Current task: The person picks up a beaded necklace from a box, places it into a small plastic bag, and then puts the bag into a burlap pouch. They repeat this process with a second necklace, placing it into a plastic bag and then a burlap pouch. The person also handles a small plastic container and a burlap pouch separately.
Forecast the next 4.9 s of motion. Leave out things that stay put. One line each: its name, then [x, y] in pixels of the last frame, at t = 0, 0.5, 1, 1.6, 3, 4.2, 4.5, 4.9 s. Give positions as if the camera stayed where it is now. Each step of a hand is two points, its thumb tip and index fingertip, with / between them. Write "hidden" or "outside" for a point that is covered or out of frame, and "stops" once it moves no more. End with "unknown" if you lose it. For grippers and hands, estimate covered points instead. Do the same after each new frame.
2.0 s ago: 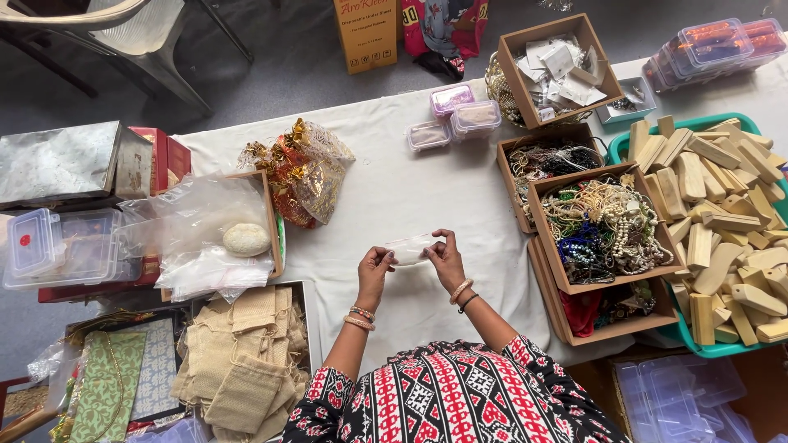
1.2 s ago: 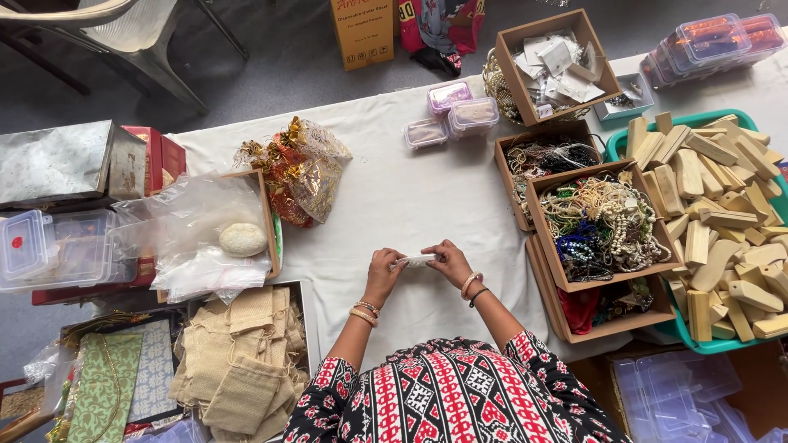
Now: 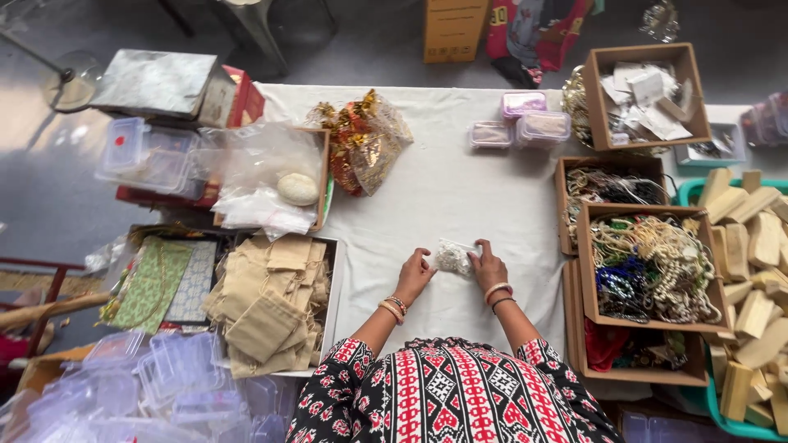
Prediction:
small clear plastic bag of beads: [452, 258] [450, 254] [450, 254] [450, 254] [470, 242] [464, 245] hidden hidden
beige burlap pouch: [262, 329] [262, 329] [284, 325] [442, 298] [426, 221] stops
left hand: [435, 269]/[428, 254] [313, 298]/[311, 292] [271, 323]/[262, 319] [443, 284]/[445, 277] [441, 232]/[439, 232] [461, 236]/[457, 235] [463, 234]/[458, 234] [466, 229]/[461, 231]
right hand: [468, 252]/[477, 242] [476, 271]/[478, 260] [482, 286]/[483, 275] [451, 302]/[443, 284] [479, 244]/[477, 230] [460, 237]/[461, 235] [463, 235]/[464, 226] [474, 210]/[454, 226]

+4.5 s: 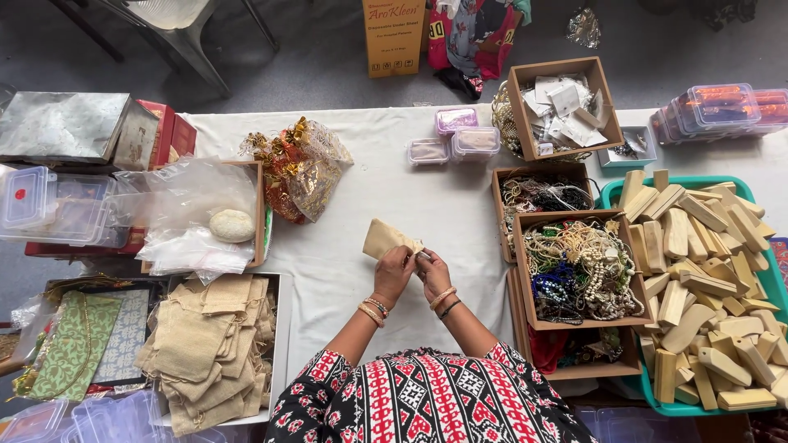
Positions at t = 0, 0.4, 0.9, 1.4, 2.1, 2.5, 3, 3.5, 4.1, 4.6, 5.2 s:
beige burlap pouch: [389, 241] [382, 245] [402, 250] [409, 251] [411, 253] [407, 250] [411, 249] [407, 270] [413, 260] stops
small clear plastic container with hinged lid: hidden hidden hidden hidden hidden hidden hidden hidden hidden outside [105, 432]
left hand: [415, 257]/[410, 257] [416, 253]/[412, 255] [402, 250]/[393, 235] [400, 253]/[406, 247] [398, 250]/[402, 245] [393, 238]/[385, 235] [404, 261]/[407, 239] [401, 263]/[397, 260] [387, 264]/[377, 255] [164, 398]/[153, 394] [122, 430]/[106, 437]
right hand: [418, 255]/[419, 246] [424, 233]/[405, 249] [412, 247]/[408, 248] [411, 257]/[418, 227] [427, 247]/[427, 234] [422, 245]/[422, 238] [424, 253]/[417, 240] [420, 268]/[420, 261] [417, 262]/[425, 243] [417, 257]/[431, 237] [419, 253]/[434, 235]

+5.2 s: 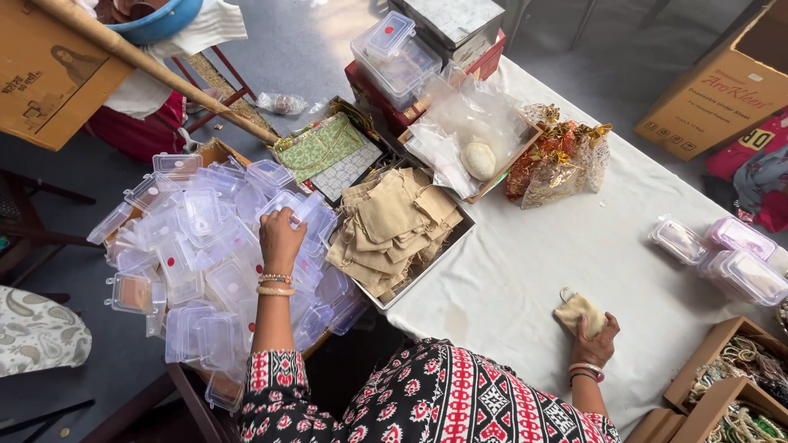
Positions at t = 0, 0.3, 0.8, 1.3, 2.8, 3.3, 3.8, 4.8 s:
beige burlap pouch: [579, 315] [589, 329] [586, 331] [564, 295] [565, 299] [568, 300] stops
small clear plastic container with hinged lid: [299, 218] [410, 209] [569, 294] [573, 290] stops
left hand: [305, 226]/[295, 221] [399, 250]/[404, 234] [541, 293]/[543, 295] [544, 304]/[548, 293] [539, 308]/[555, 299] [545, 309]/[565, 301] [546, 313]/[572, 292] [556, 301]/[565, 299]
right hand: [583, 313]/[611, 312] [596, 329]/[615, 329] [597, 337]/[610, 329] [566, 297]/[584, 293] [582, 317]/[589, 292] [577, 319]/[583, 295] [582, 302]/[588, 295] [577, 315]/[581, 310]

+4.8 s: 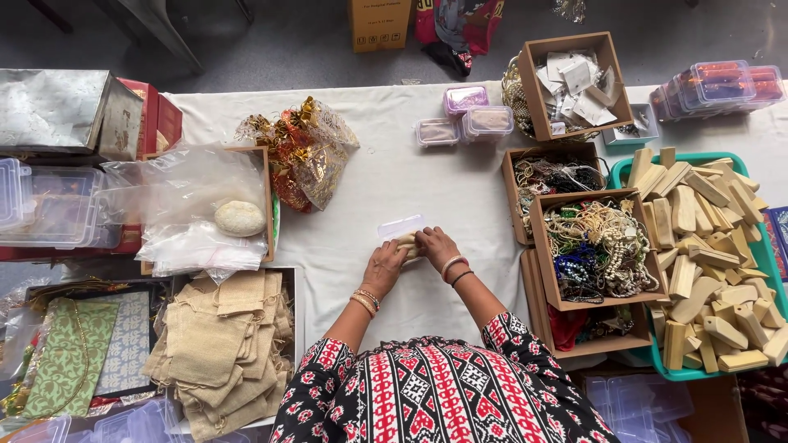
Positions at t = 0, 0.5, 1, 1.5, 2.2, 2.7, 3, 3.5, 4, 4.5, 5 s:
small clear plastic container with hinged lid: [405, 240] [407, 246] [413, 249] [413, 246] [412, 248] [414, 249] [414, 248] [414, 245] [430, 238] [436, 138] [446, 125]
left hand: [399, 258]/[403, 251] [389, 250]/[374, 228] [407, 272]/[408, 251] [411, 272]/[412, 243] [407, 269]/[413, 242] [405, 268]/[414, 242] [408, 273]/[413, 243] [407, 269]/[409, 238] [429, 260]/[417, 219] [423, 147]/[410, 134] [435, 130]/[420, 121]
right hand: [420, 252]/[419, 246] [431, 241]/[431, 230] [428, 251]/[427, 240] [430, 250]/[429, 247] [428, 257]/[424, 242] [427, 256]/[425, 245] [426, 257]/[425, 246] [432, 250]/[427, 239] [443, 238]/[442, 223] [463, 230]/[462, 231] [461, 229]/[462, 232]

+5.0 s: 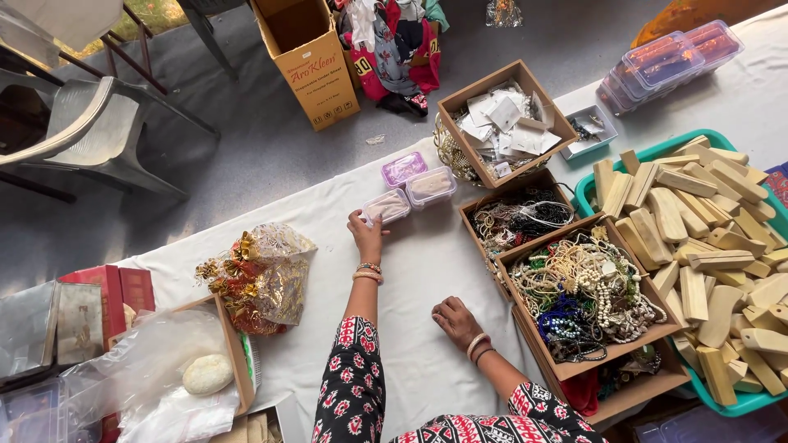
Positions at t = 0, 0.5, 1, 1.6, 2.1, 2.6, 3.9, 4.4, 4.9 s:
thin dark beaded necklace: hidden hidden hidden hidden hidden hidden [597, 324] [599, 347] [481, 355]
left hand: [379, 213]/[363, 208] [393, 285]/[379, 272] outside/[397, 428] outside/[398, 425] outside/[399, 421] [396, 440]/[397, 425] [392, 434]/[392, 425] [444, 395]/[441, 378] [467, 378]/[477, 376]
right hand: [432, 313]/[435, 313] [433, 315]/[436, 313] [435, 324]/[437, 319] [591, 305]/[611, 281] [570, 323]/[567, 303] [638, 314]/[629, 298] [606, 326]/[592, 305] [618, 330]/[602, 320] [510, 319]/[499, 292]

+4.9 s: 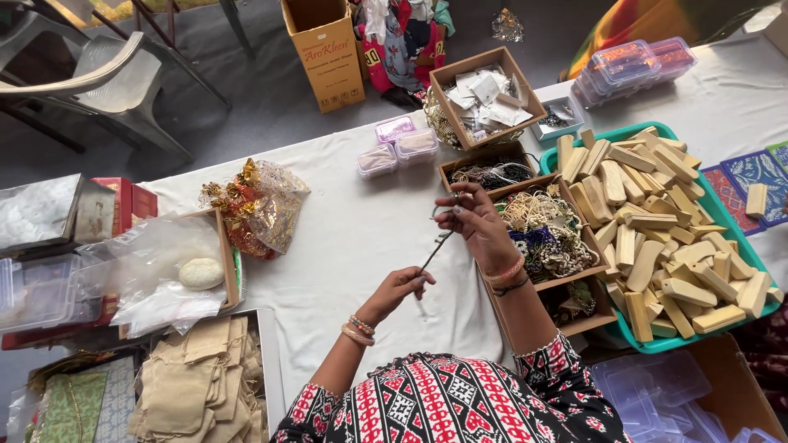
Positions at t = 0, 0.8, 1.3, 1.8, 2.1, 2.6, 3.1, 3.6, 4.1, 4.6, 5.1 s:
thin dark beaded necklace: [435, 251] [373, 277] [384, 294] [382, 289] [381, 284] [384, 286] [383, 282] [387, 260] [361, 256] [370, 259] [375, 262]
left hand: [423, 280]/[432, 283] [327, 301]/[326, 290] [369, 283]/[369, 270] [373, 277]/[376, 272] [373, 278]/[376, 269] [378, 278]/[375, 265] [380, 274]/[379, 261] [385, 262]/[386, 255] [325, 243]/[328, 244] [354, 251]/[359, 252] [373, 259]/[373, 258]
right hand: [458, 207]/[452, 188] [422, 250]/[422, 237] [404, 268]/[405, 256] [393, 274]/[396, 260] [393, 272]/[398, 259] [392, 269]/[397, 256] [386, 272]/[389, 258] [392, 245]/[377, 249] [396, 273]/[393, 265] [384, 274]/[374, 269] [379, 263]/[378, 256]

